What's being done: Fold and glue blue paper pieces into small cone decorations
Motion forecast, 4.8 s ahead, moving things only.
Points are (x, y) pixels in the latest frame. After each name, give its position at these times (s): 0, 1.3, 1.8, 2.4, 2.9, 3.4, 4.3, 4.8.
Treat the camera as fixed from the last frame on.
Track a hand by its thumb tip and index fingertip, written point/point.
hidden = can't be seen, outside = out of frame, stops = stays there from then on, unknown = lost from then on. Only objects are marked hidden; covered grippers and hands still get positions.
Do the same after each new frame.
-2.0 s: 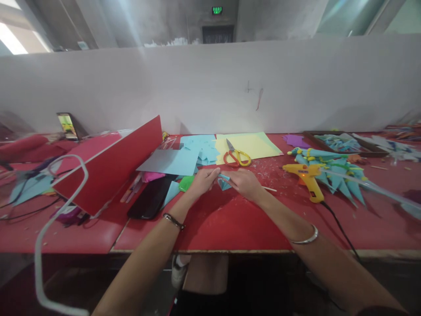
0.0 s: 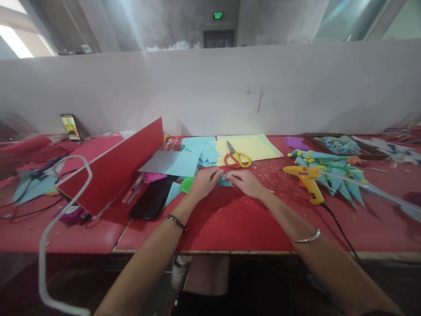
thin wooden stick: (247, 183) (253, 176) (251, 177) (246, 175) (248, 175) (247, 175) (245, 175) (244, 179)
curled blue paper piece: (225, 176) (223, 175) (226, 174) (224, 169) (225, 169) (221, 164) stops
left hand: (222, 172)/(217, 183) (221, 167)/(218, 181) (220, 167)/(218, 180) (214, 165)/(213, 176) (214, 168)/(212, 173) (227, 187)/(223, 180) (223, 180)/(224, 181) (225, 184)/(223, 186)
right hand: (225, 177)/(227, 184) (226, 175)/(229, 175) (227, 176)/(227, 171) (229, 175)/(228, 166) (236, 170)/(230, 167) (235, 171)/(230, 169) (238, 175)/(231, 173) (237, 180)/(231, 179)

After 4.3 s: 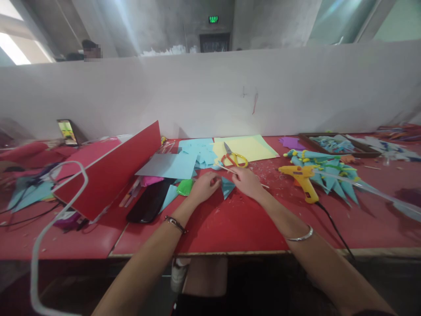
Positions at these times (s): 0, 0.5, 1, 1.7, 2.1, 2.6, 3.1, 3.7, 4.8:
curled blue paper piece: (226, 186) (225, 189) (224, 182) (223, 183) (221, 179) (220, 175) (219, 173) (220, 174) (221, 169)
left hand: (220, 181)/(221, 183) (222, 185)/(220, 187) (218, 180)/(216, 184) (218, 177)/(216, 183) (215, 176)/(213, 181) (217, 175)/(216, 169) (218, 173)/(220, 173) (220, 173)/(222, 170) (222, 174)/(224, 172)
right hand: (235, 176)/(228, 174) (234, 181)/(228, 181) (225, 176)/(230, 183) (224, 179)/(227, 183) (226, 176)/(235, 182) (229, 181)/(236, 181) (229, 175)/(231, 176) (225, 174)/(225, 181) (224, 174)/(222, 178)

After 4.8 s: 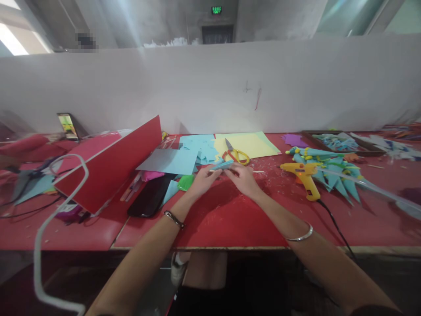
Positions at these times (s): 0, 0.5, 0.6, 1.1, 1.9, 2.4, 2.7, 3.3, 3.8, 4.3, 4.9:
left hand: (223, 170)/(225, 168) (221, 168)/(220, 175) (220, 167)/(218, 179) (215, 168)/(213, 179) (217, 167)/(214, 179) (214, 166)/(212, 181) (215, 167)/(213, 180) (221, 176)/(221, 172) (221, 179)/(217, 178) (220, 177)/(215, 183) (219, 175)/(215, 184)

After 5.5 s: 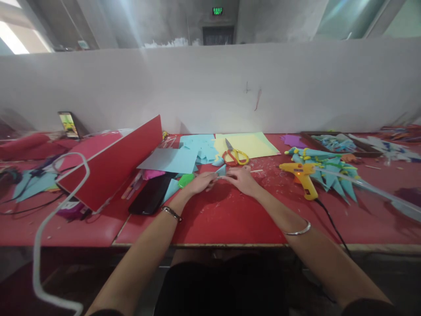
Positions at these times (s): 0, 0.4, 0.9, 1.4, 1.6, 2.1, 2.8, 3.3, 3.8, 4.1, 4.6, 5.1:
thin wooden stick: (237, 174) (239, 172) (240, 173) (242, 178) (240, 182) (240, 184) (241, 184) (241, 181) (243, 180) stops
left hand: (220, 174)/(213, 182) (220, 174)/(212, 182) (221, 180)/(218, 189) (220, 177)/(219, 186) (223, 183)/(220, 185) (222, 184)/(219, 184) (222, 180)/(219, 190) (219, 171)/(216, 183) stops
right hand: (221, 177)/(225, 181) (220, 177)/(223, 161) (221, 181)/(224, 181) (222, 180)/(223, 184) (223, 180)/(224, 187) (223, 181)/(226, 189) (224, 183)/(225, 188) (224, 178)/(225, 184) (224, 177)/(217, 173) (225, 177)/(218, 174) (222, 176)/(217, 174) (224, 175)/(220, 176)

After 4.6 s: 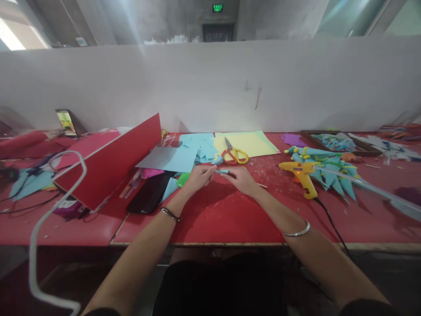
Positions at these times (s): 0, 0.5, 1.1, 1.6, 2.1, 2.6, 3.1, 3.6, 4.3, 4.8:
left hand: (216, 166)/(210, 181) (217, 168)/(213, 181) (219, 169)/(212, 182) (219, 170)/(213, 179) (218, 166)/(212, 181) (217, 166)/(211, 180) (219, 171)/(213, 179) (218, 168)/(210, 182) (215, 165)/(210, 178) (214, 169)/(214, 170)
right hand: (221, 175)/(217, 173) (224, 174)/(220, 175) (223, 177)/(219, 176) (221, 175)/(222, 181) (222, 175)/(219, 173) (224, 173)/(224, 175) (220, 175)/(220, 181) (220, 176)/(220, 180) (222, 175)/(218, 175) (222, 176)/(216, 166)

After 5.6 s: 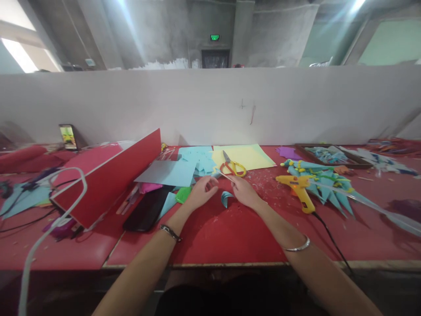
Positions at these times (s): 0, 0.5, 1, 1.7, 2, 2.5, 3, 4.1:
thin wooden stick: (239, 185) (246, 188) (244, 192) (237, 176) (255, 182) (248, 191) (245, 190) hidden
curled blue paper piece: (226, 198) (226, 198) (232, 199) (234, 199) (237, 197) (222, 183) (218, 173) (217, 174)
left hand: (217, 187)/(218, 185) (224, 202)/(229, 189) (227, 205)/(231, 198) (235, 211)/(235, 203) (235, 209)/(236, 207) (219, 193)/(221, 197) (216, 184)/(215, 187) (214, 180)/(214, 185)
right hand: (233, 185)/(224, 177) (237, 187)/(227, 177) (239, 189)/(232, 187) (238, 180)/(231, 177) (249, 176)/(244, 174) (245, 185)/(240, 183) (243, 183)/(237, 178) (225, 168)/(222, 167)

